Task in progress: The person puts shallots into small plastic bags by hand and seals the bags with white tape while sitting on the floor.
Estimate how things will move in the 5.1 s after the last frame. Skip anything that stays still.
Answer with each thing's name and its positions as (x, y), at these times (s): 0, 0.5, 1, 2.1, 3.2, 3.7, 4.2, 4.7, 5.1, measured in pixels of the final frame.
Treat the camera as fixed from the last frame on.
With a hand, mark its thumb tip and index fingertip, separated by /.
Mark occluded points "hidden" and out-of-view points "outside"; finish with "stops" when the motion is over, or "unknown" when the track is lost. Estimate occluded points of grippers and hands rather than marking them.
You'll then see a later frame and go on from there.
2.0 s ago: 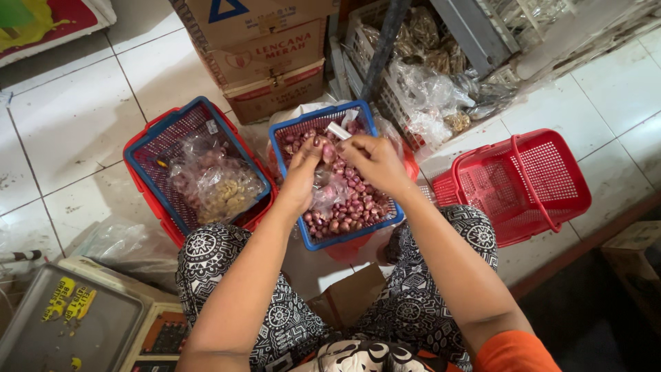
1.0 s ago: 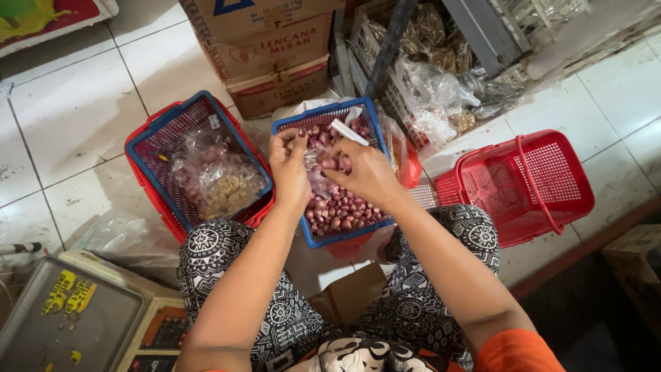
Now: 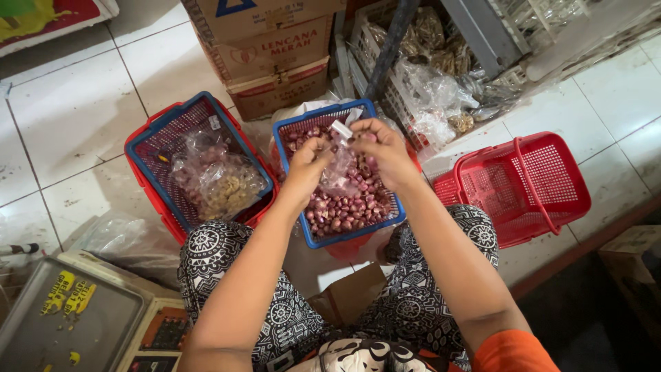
small clear plastic bag of shallots: (339, 174) (330, 164) (336, 175) (337, 179) (334, 180) (343, 182) (340, 180) (334, 174) (333, 169)
handful of purple shallots: (367, 138) (370, 157) (363, 154) (371, 152) (370, 154) (362, 154) (353, 154) hidden hidden
left hand: (331, 152)/(332, 148) (315, 141)/(317, 142) (333, 147)/(336, 143) (339, 155)/(339, 156) (330, 158)/(332, 154) (328, 156)/(329, 149) (327, 156)/(328, 153) (325, 150)/(325, 148) (325, 148)/(324, 146)
right hand: (355, 143)/(353, 130) (359, 135)/(343, 126) (358, 129)/(350, 135) (371, 129)/(354, 122) (368, 131)/(354, 125) (352, 136)/(346, 134) (366, 127)/(356, 127) (379, 148)/(369, 141) (345, 157)/(345, 151)

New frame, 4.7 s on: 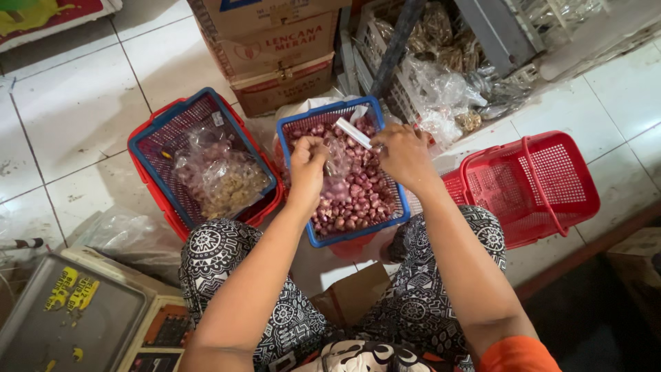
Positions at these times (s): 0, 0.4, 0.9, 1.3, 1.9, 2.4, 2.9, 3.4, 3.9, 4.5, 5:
small clear plastic bag of shallots: (335, 170) (334, 166) (337, 137) (335, 138) (273, 129) (251, 127) (245, 127) (250, 128) (270, 154) (270, 162) (298, 159)
left hand: (326, 146)/(325, 144) (325, 144)/(324, 142) (315, 137)/(319, 134) (316, 138)/(320, 133) (256, 122)/(253, 129) (237, 125)/(234, 127) (229, 125)/(227, 126) (233, 124)/(232, 124) (263, 142)/(260, 142) (255, 156)/(252, 153) (282, 153)/(280, 151)
right hand: (381, 144)/(370, 137) (345, 153)/(346, 148) (362, 123)/(356, 121) (352, 120)/(344, 118) (333, 202)/(330, 193) (347, 172)/(341, 154) (340, 151)/(345, 142) (334, 164)/(330, 154) (356, 184)/(358, 178) (397, 176)/(393, 178) (383, 186)/(379, 184)

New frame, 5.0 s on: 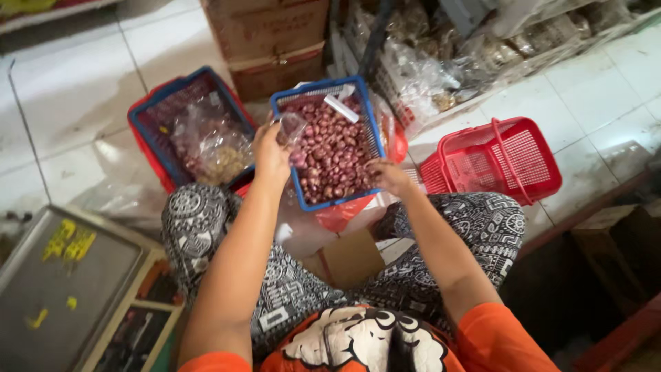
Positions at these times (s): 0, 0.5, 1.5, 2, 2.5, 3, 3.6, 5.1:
small clear plastic bag of shallots: (291, 132) (330, 140) (343, 142) (338, 158) (344, 151) (348, 150) (345, 160) (348, 153)
left hand: (277, 125)/(275, 124) (319, 134)/(321, 129) (347, 134)/(351, 130) (345, 136)/(343, 134) (334, 134)/(340, 138) (335, 139)/(340, 141) (334, 138)/(340, 141) (344, 139)/(343, 132)
right hand: (370, 166)/(366, 164) (372, 144)/(369, 140) (359, 138)/(356, 124) (349, 146)/(351, 132) (348, 133)/(348, 117) (359, 122)/(356, 120) (345, 145)/(341, 124) (355, 150)/(359, 144)

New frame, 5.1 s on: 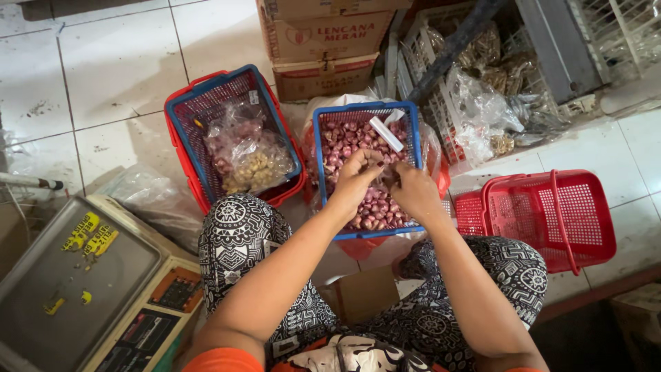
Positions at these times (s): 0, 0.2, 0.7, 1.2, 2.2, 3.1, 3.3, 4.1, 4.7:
small clear plastic bag of shallots: (382, 182) (380, 180) (369, 168) (249, 111) (202, 118) stops
white folded bundle of plastic bags: (386, 133) (386, 133) (386, 133) (386, 133) (386, 133) (378, 123) (367, 149) (392, 184) (407, 188)
left hand: (380, 168)/(380, 161) (379, 166)/(378, 159) (359, 153)/(358, 143) (216, 68)/(209, 58) (361, 212)/(355, 195) (359, 229)/(353, 219) (358, 215)/(356, 213) (388, 193)/(389, 185) (396, 201)/(395, 187)
right hand: (390, 181)/(395, 174) (395, 175)/(397, 168) (409, 159)/(407, 148) (410, 157)/(407, 146) (401, 167)/(402, 159) (383, 145)/(387, 132) (381, 162)/(382, 155) (419, 190)/(413, 185) (410, 189)/(414, 192)

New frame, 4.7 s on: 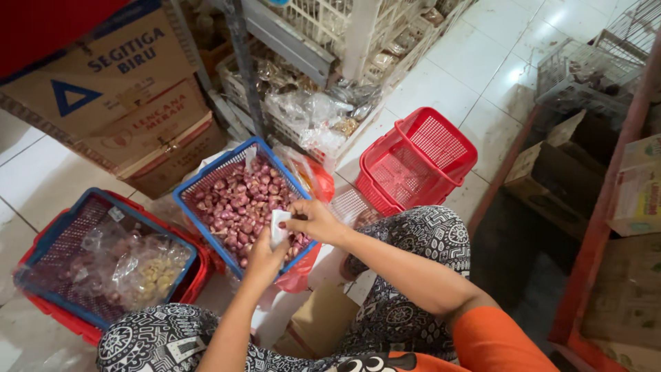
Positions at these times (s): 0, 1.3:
white folded bundle of plastic bags: (279, 228) (260, 239)

